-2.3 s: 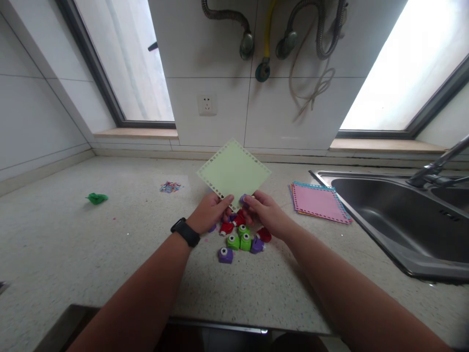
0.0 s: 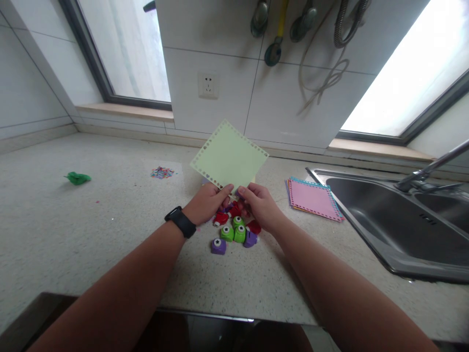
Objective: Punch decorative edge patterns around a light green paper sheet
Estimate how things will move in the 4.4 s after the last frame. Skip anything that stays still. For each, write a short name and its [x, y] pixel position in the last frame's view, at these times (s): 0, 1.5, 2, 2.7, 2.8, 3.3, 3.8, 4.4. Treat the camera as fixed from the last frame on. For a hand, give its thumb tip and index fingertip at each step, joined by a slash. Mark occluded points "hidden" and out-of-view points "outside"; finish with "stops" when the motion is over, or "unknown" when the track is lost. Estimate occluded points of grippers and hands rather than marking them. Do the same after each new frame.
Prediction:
light green paper sheet: [229, 158] [225, 158] [230, 161] [245, 160] [245, 160] [245, 160] [244, 160] [231, 160]
purple craft punch: [240, 193] [248, 201] stops
left hand: [234, 185]/[226, 207] [222, 180]/[221, 197] [226, 182]/[223, 196] [221, 179]/[226, 193] [221, 180]/[225, 194] [223, 185]/[223, 197] [224, 188]/[223, 201] [225, 184]/[222, 201]
right hand: [238, 187]/[241, 199] [242, 211]/[250, 217] [251, 185]/[247, 194] [260, 178]/[256, 189] [259, 178]/[256, 189] [259, 178]/[255, 191] [258, 179]/[254, 194] [255, 182]/[249, 187]

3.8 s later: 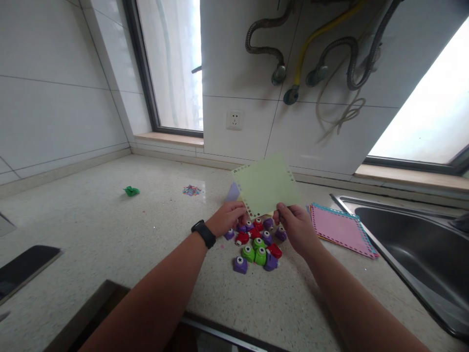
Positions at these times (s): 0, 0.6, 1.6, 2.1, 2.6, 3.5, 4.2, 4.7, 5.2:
light green paper sheet: [265, 186] [254, 185] [239, 175] [239, 176] [238, 176] [237, 181] [235, 187] [235, 188] [240, 187]
green craft punch: [248, 253] [248, 253] [248, 253] [248, 253] [248, 253] [290, 193] [279, 204] [275, 206] [274, 207]
left hand: [248, 210]/[246, 221] [248, 207]/[244, 222] [240, 195]/[240, 214] [241, 196]/[240, 213] [242, 196]/[239, 210] [253, 206]/[251, 220] [252, 210]/[248, 227] [250, 209]/[248, 224] [254, 211]/[250, 225]
right hand: [278, 204]/[275, 218] [276, 206]/[270, 211] [243, 238]/[240, 233] [243, 240]/[240, 234] [255, 239]/[255, 237] [296, 201]/[302, 194] [278, 214]/[286, 199] [274, 217]/[281, 202] [272, 216]/[276, 202]

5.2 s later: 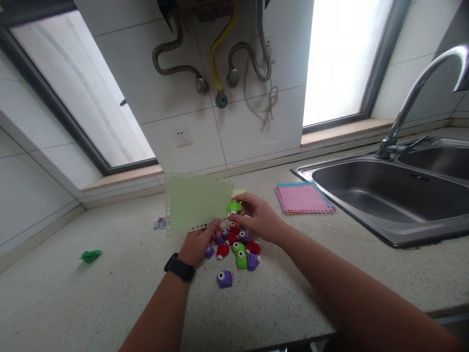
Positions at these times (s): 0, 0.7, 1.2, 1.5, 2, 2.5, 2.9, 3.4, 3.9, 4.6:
light green paper sheet: [198, 202] [210, 198] [209, 196] [209, 195] [208, 195] [207, 195] stops
green craft punch: [234, 207] [230, 216] [229, 219] stops
left hand: [218, 220]/[222, 234] [219, 223]/[218, 242] stops
right hand: [230, 219]/[232, 203] [228, 214]/[235, 223] [226, 216]/[237, 226] [225, 216]/[235, 226] [222, 218]/[232, 227] stops

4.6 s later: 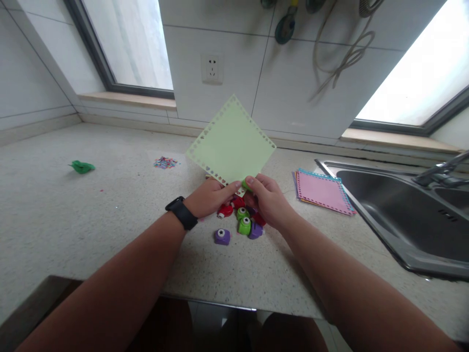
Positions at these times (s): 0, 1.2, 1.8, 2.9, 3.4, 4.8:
light green paper sheet: [232, 144] [214, 135] [217, 138] [235, 155] [217, 142] hidden
green craft punch: [246, 184] [234, 212] hidden [230, 225] stops
red craft punch: hidden hidden hidden [242, 194] [242, 194] [337, 146]
left hand: [241, 183]/[228, 201] [228, 167]/[235, 173] [227, 165]/[236, 173] [234, 180]/[238, 177] [225, 167]/[225, 165] unknown
right hand: [245, 177]/[247, 189] [231, 212]/[231, 210] [225, 225]/[227, 225] [258, 172]/[257, 184] [243, 191]/[243, 187] [289, 172]/[309, 146]

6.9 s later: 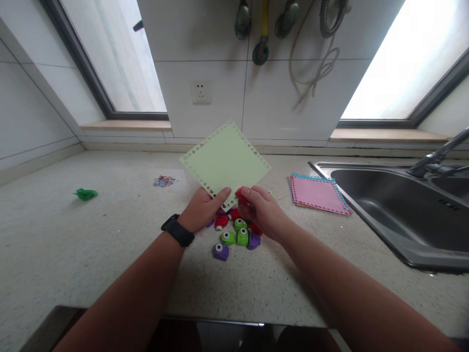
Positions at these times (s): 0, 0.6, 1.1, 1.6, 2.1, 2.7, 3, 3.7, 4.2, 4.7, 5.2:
light green paper sheet: [226, 164] [226, 164] [225, 162] [225, 162] [224, 160] [224, 160] [223, 159] [223, 160] [223, 161] [219, 162] [214, 163]
left hand: [232, 189]/[235, 196] [233, 190]/[237, 192] [233, 190]/[238, 187] [232, 189]/[237, 185] [233, 189]/[238, 188] [232, 189]/[238, 186] [232, 190]/[238, 185] [233, 190]/[239, 186] [233, 190]/[240, 194] [229, 188]/[234, 192] [222, 184]/[228, 188]

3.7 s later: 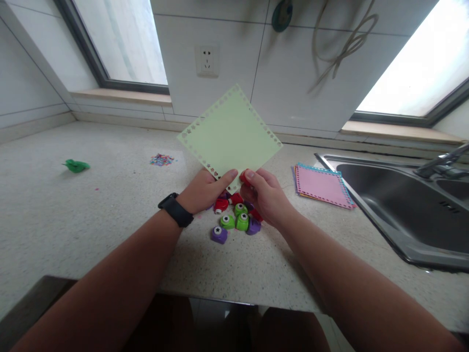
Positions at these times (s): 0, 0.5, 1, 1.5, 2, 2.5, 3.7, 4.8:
light green paper sheet: [230, 137] [230, 138] [225, 139] [219, 141] [221, 142] [208, 137] [167, 152] [168, 156]
red craft punch: [244, 178] [243, 177] [249, 174] [246, 180] [244, 183] hidden [235, 187] hidden
purple craft punch: hidden hidden hidden [262, 200] hidden hidden [234, 151] [231, 157]
left hand: [239, 171]/[245, 168] [239, 171]/[245, 177] [234, 169]/[238, 174] [227, 164]/[232, 170] [225, 167]/[229, 172] [212, 161]/[216, 169] [181, 176]/[189, 182] [186, 182]/[188, 198]
right hand: [245, 170]/[248, 183] [243, 170]/[245, 184] [250, 166]/[249, 181] [252, 173]/[252, 183] [239, 188]/[241, 186] [243, 184]/[241, 192] [240, 148]/[236, 156] [222, 168]/[232, 154]

